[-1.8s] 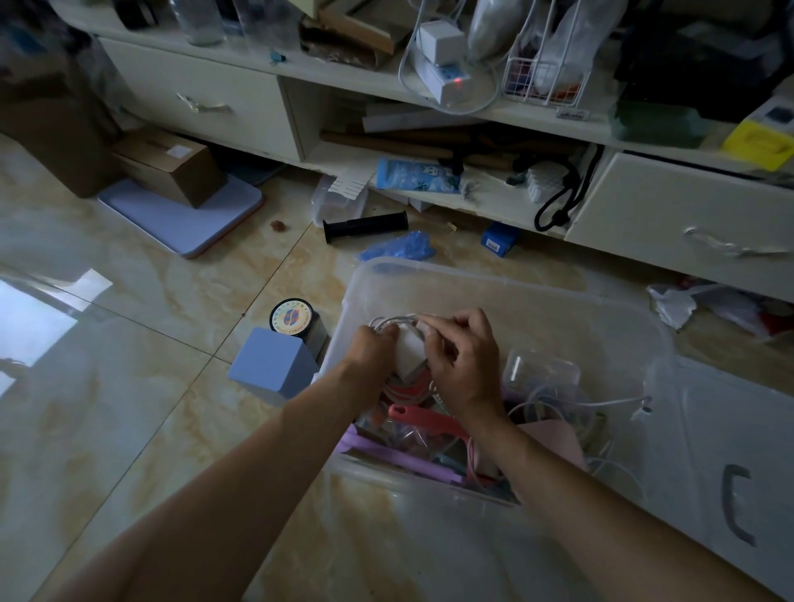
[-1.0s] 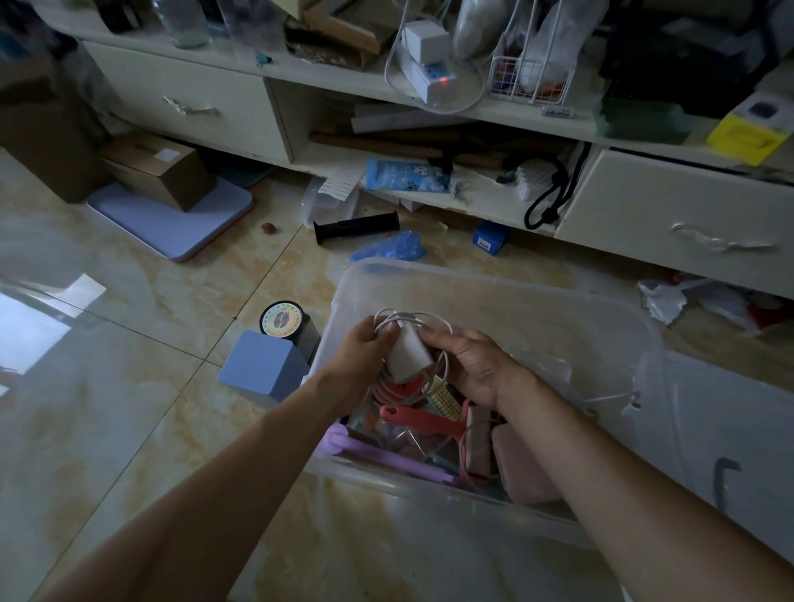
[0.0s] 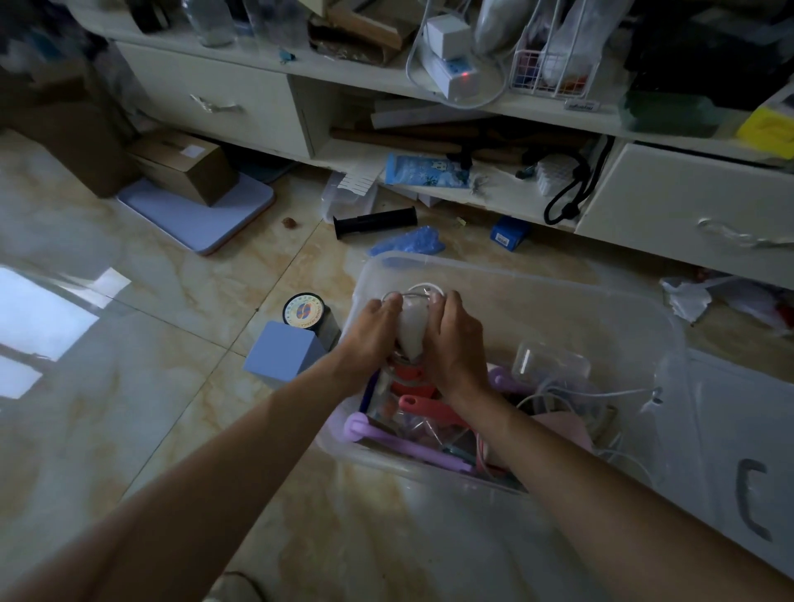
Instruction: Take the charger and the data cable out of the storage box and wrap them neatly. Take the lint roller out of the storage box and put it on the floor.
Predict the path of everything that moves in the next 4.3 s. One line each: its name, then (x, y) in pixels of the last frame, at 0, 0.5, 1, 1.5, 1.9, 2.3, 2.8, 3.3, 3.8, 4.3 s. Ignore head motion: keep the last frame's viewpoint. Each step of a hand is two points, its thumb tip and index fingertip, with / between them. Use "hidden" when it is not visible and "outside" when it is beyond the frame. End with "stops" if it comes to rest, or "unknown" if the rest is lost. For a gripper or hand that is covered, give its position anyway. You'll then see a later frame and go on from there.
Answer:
white charger with coiled cable: (413, 325) (223, 388) (324, 497) (330, 501) (335, 501) (331, 504) (339, 508) stops
red lint roller: (434, 411) (434, 411) (434, 411) (434, 411) (434, 411) (434, 411) (434, 411) (434, 411) (434, 411) (453, 433)
left hand: (395, 293)/(414, 322) (224, 353)/(235, 366) (308, 495)/(313, 488) (320, 499)/(316, 494) (316, 500)/(314, 498) (315, 492)/(300, 481) (294, 506)/(291, 487) (430, 457)/(424, 442) (420, 416)/(417, 403) (425, 429)/(424, 414)
right hand: (438, 294)/(433, 312) (249, 336)/(269, 337) (336, 468)/(347, 452) (341, 474)/(354, 478) (353, 486)/(362, 466) (358, 496)/(350, 479) (356, 496)/(351, 479) (488, 446)/(483, 416) (477, 415)/(467, 399) (453, 434)/(449, 421)

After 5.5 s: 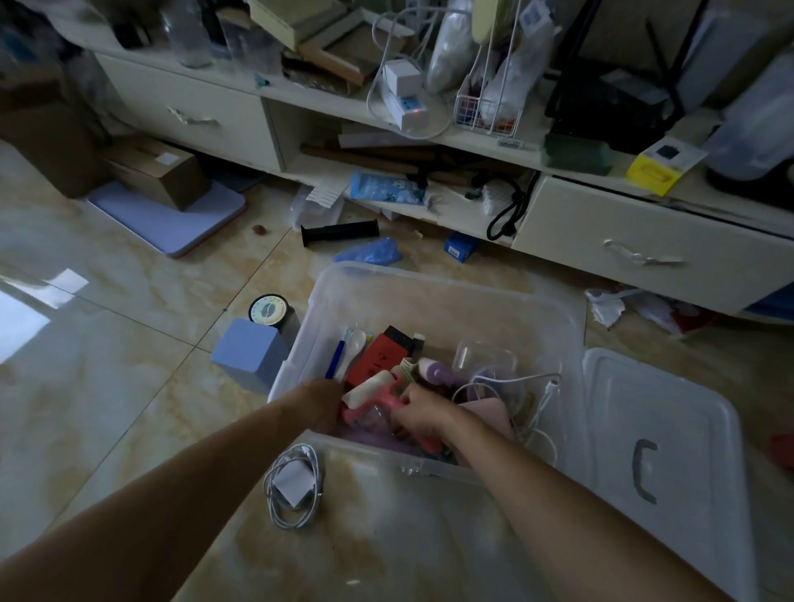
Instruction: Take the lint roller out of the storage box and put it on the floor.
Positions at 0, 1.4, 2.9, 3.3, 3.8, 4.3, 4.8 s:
red lint roller: (387, 401) (407, 370) (382, 370) (378, 361) (384, 350) (396, 353) (368, 338)
purple lint roller: (365, 437) (359, 389) (362, 359) (358, 348) (362, 340) (370, 342) (352, 329)
purple lint roller: (437, 372) (437, 372) (430, 384) (427, 376) (446, 316) (451, 335) (402, 336)
left hand: (353, 424)/(334, 414) (392, 395)/(370, 370) (397, 384)/(389, 383) (393, 371)/(394, 383) (404, 353)/(406, 361) (415, 353)/(422, 357) (399, 340)/(395, 338)
right hand: (384, 416)/(393, 407) (388, 398)/(403, 387) (438, 382)/(445, 378) (432, 381)/(433, 365) (464, 303)/(456, 314) (469, 337)/(452, 347) (404, 327)/(387, 341)

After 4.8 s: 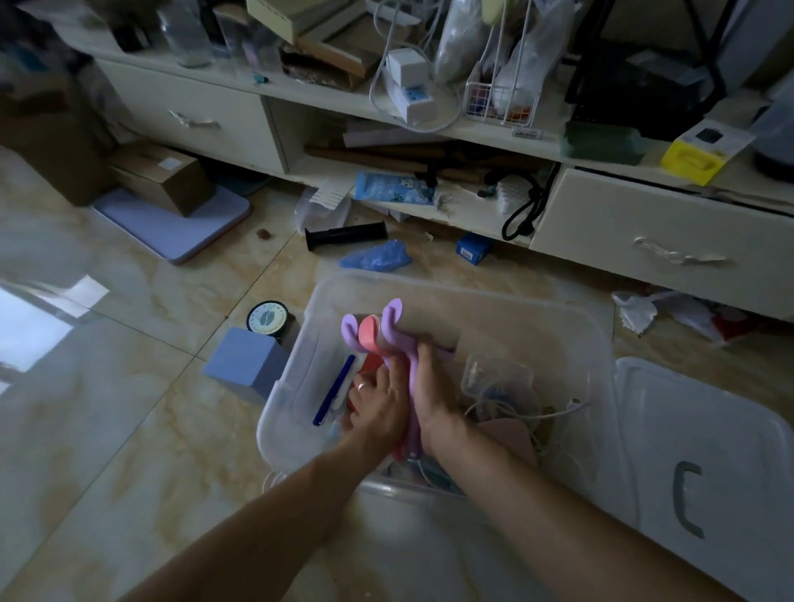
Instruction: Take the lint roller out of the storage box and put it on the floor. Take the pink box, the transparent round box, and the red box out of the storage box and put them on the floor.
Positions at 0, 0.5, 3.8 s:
red lint roller: (371, 348) (385, 366) outside
purple lint roller: (354, 338) (368, 349) (458, 524)
purple lint roller: (409, 345) (438, 377) outside
pink square box: (507, 441) (507, 441) (482, 455)
left hand: (404, 351)/(401, 347) (428, 397)/(446, 416) (443, 444)/(443, 438)
right hand: (410, 336)/(393, 351) (441, 370)/(446, 356) (489, 438)/(535, 401)

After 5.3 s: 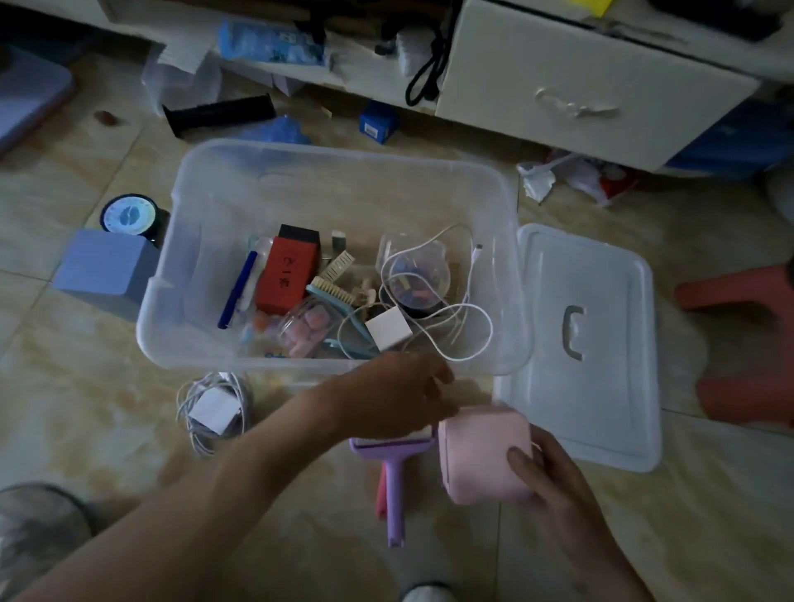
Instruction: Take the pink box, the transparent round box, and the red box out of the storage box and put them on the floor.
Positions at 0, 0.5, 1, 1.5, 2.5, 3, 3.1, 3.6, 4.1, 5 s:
pink square box: (485, 454) (460, 447) (454, 421) stops
lidded transparent round box of colorful items: (416, 279) (416, 279) (416, 279) (416, 279) (407, 285) (356, 333) (364, 362) (374, 329) (290, 444) (271, 493)
left hand: (453, 407)/(452, 380) (419, 336)/(436, 338) (420, 337)/(435, 337) (396, 316)/(409, 318) (303, 281)/(317, 283) (289, 344)/(308, 353) (309, 386)/(327, 375) (313, 321)/(326, 349) (255, 493)/(251, 462) unknown
right hand: (509, 462)/(503, 429) (477, 441)/(476, 430) (475, 417)/(476, 408) (504, 416)/(496, 410) (413, 297)/(435, 260) (355, 338)/(401, 278) (348, 362)/(402, 333) (397, 305)/(403, 343) (314, 454)/(317, 443) (279, 502)/(289, 497)

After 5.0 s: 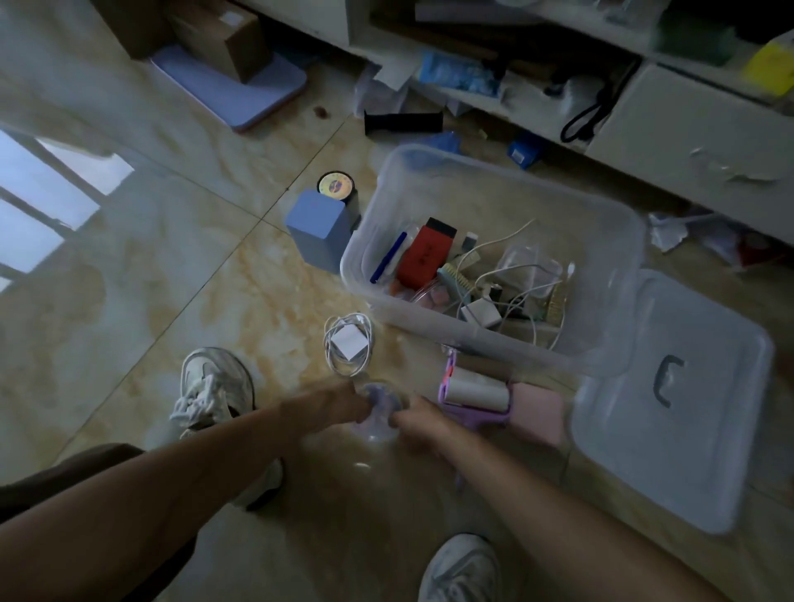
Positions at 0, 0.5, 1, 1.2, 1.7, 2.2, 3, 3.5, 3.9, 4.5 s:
open transparent round box of pink items: (434, 295) (434, 295) (428, 308) (428, 309) (438, 295) (423, 219) (414, 245) (419, 242) (422, 228) (419, 220)
right hand: (389, 416)/(392, 418) (489, 265)/(476, 270) (439, 267)/(452, 278) (434, 273)/(453, 278) (458, 286)/(460, 274) (448, 294)/(447, 301) (418, 313)/(403, 305) (436, 272)/(422, 251) (457, 205)/(461, 224) (393, 316)/(392, 293)

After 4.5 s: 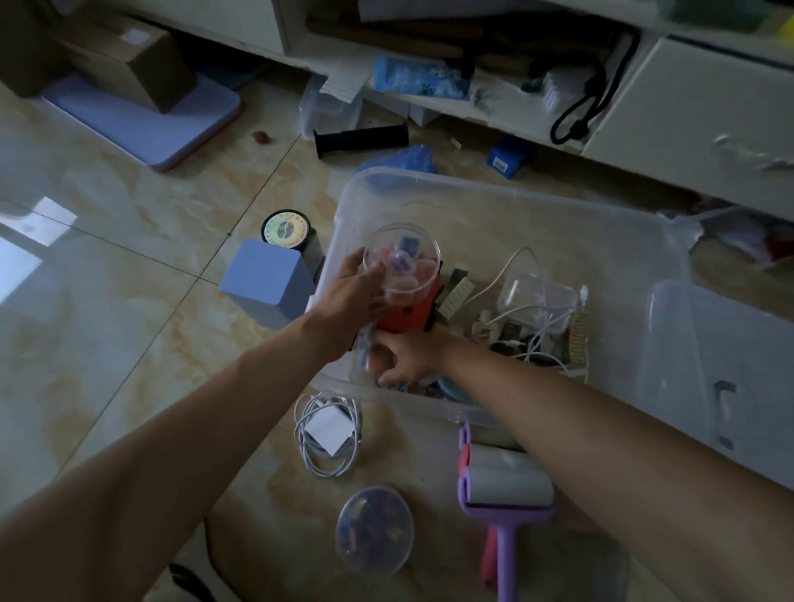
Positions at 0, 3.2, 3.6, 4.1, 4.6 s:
open transparent round box of pink items: (401, 262) hidden (434, 364) (432, 363) (419, 346)
blue pen: hidden hidden (402, 273) (404, 274) (419, 283)
right hand: (382, 384)/(376, 351) (385, 296)/(381, 287) (369, 289)/(385, 289) (388, 243)/(376, 262) (592, 365)/(574, 366)

